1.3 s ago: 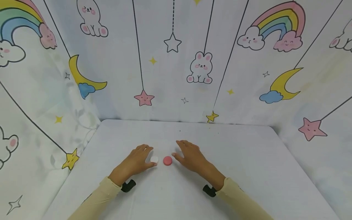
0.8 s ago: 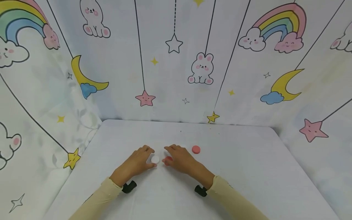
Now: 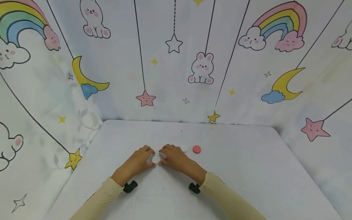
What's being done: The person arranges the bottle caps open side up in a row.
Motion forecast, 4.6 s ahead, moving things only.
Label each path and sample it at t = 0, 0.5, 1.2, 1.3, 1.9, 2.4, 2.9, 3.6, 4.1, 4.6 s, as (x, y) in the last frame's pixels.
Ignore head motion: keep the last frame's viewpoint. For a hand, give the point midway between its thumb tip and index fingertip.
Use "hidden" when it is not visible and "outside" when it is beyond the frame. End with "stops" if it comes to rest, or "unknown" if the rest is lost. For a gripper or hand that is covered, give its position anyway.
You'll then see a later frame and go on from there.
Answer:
white bottle cap: (156, 159) (156, 160) (156, 160) (156, 160) (155, 157) (156, 154) (156, 152) (154, 154) stops
right hand: (160, 159) (159, 160) (158, 161) (158, 161) (157, 159) (158, 157) (158, 158) (157, 152) (158, 156) (158, 157)

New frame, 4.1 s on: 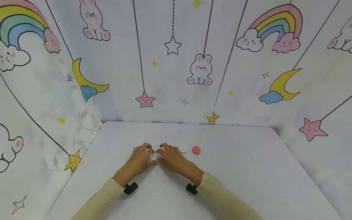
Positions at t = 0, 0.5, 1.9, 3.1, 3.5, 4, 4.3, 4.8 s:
left hand: (156, 159) (156, 160) (158, 159) (168, 162) (168, 163) (168, 163) (168, 163) (166, 162)
right hand: (158, 157) (158, 158) (163, 153) (171, 159) stops

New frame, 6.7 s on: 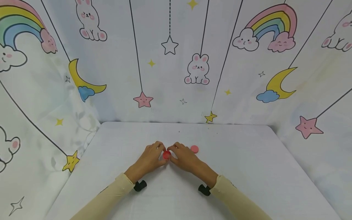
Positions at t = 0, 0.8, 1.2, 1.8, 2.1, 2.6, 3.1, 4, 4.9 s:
left hand: (167, 157) (167, 159) (167, 160) (168, 160) (170, 156) (175, 151) (179, 149) stops
right hand: (169, 155) (170, 157) (170, 158) (170, 158) (171, 154) (180, 148) (184, 149) stops

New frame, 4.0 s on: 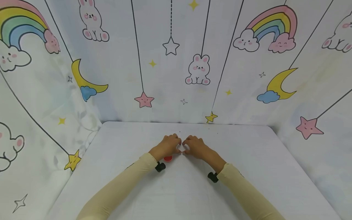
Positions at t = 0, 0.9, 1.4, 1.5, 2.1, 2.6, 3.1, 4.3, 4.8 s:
white bottle cap: (182, 148) (182, 147) (182, 144) (182, 144) (182, 144) (180, 149) (180, 153) (182, 157) (182, 157)
left hand: (182, 150) (181, 151) (180, 148) (181, 148) (183, 148) (182, 151) (181, 155) (182, 159) (184, 155)
right hand: (184, 150) (184, 150) (184, 148) (184, 148) (184, 149) (184, 149) (185, 154) (186, 158) (188, 154)

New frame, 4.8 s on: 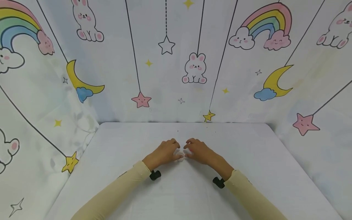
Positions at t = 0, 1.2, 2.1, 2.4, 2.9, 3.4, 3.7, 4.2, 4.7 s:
left hand: (182, 154) (193, 148) (193, 149) (193, 148) (192, 148) (189, 149) (191, 148) (195, 147) (194, 149)
right hand: (186, 153) (196, 148) (196, 150) (197, 150) (196, 150) (196, 149) (196, 147) stops

